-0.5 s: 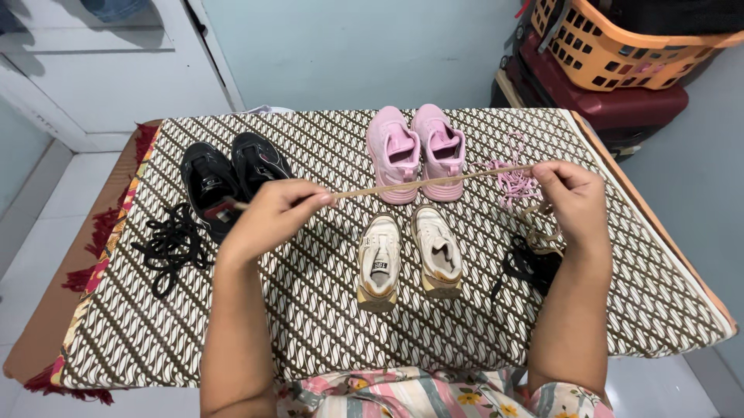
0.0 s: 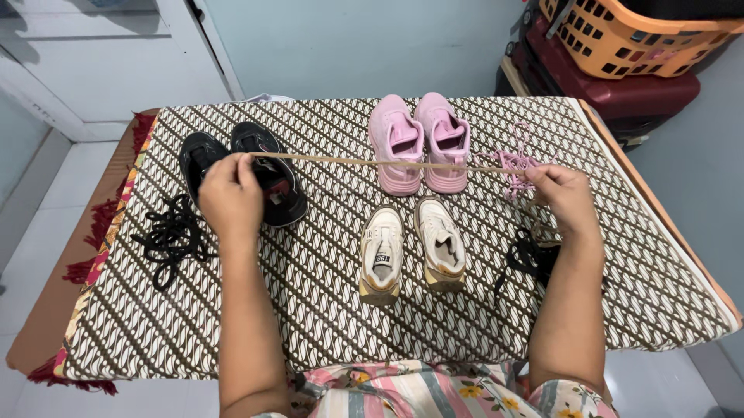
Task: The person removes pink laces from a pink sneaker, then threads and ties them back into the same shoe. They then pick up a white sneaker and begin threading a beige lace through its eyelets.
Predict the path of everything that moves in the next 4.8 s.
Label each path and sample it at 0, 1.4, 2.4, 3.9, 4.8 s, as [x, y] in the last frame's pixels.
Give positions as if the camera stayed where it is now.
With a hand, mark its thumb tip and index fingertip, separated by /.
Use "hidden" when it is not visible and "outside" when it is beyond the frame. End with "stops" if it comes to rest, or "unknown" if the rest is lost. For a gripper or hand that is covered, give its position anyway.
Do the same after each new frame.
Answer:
beige shoelace: [378, 163] [354, 194] [440, 163] [367, 211] [447, 191]
white sneaker with tan sole: [439, 244] [398, 275] [404, 259] [405, 269] [415, 187]
white sneaker with tan sole: [380, 255] [380, 255] [321, 214] [333, 239] [333, 239]
left hand: [244, 157]/[245, 159] [402, 286]/[383, 239] [348, 164]/[350, 180] [400, 280]/[388, 247] [407, 200]/[397, 155]
right hand: [534, 171]/[527, 178] [421, 215]/[412, 213] [616, 155]/[609, 170] [450, 191]/[445, 186] [470, 182]/[470, 175]

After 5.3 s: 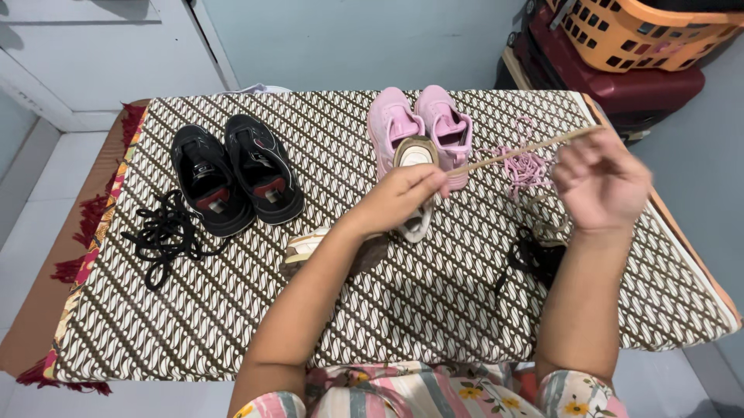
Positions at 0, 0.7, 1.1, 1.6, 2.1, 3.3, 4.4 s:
beige shoelace: [477, 165] [370, 154] [429, 152] [425, 175] [430, 196] [424, 183] [414, 183]
left hand: [442, 181]/[445, 197] [302, 112]/[311, 132] [427, 144]/[431, 142] [409, 184]/[405, 187] [428, 208]/[416, 186] [418, 197]/[420, 188] [417, 188]/[415, 182]
right hand: [609, 141]/[600, 151] [504, 163]/[497, 160] [451, 163]/[445, 153] [453, 165]/[450, 158] [439, 183]/[442, 174] [437, 171]/[447, 156] [422, 192]/[438, 156]

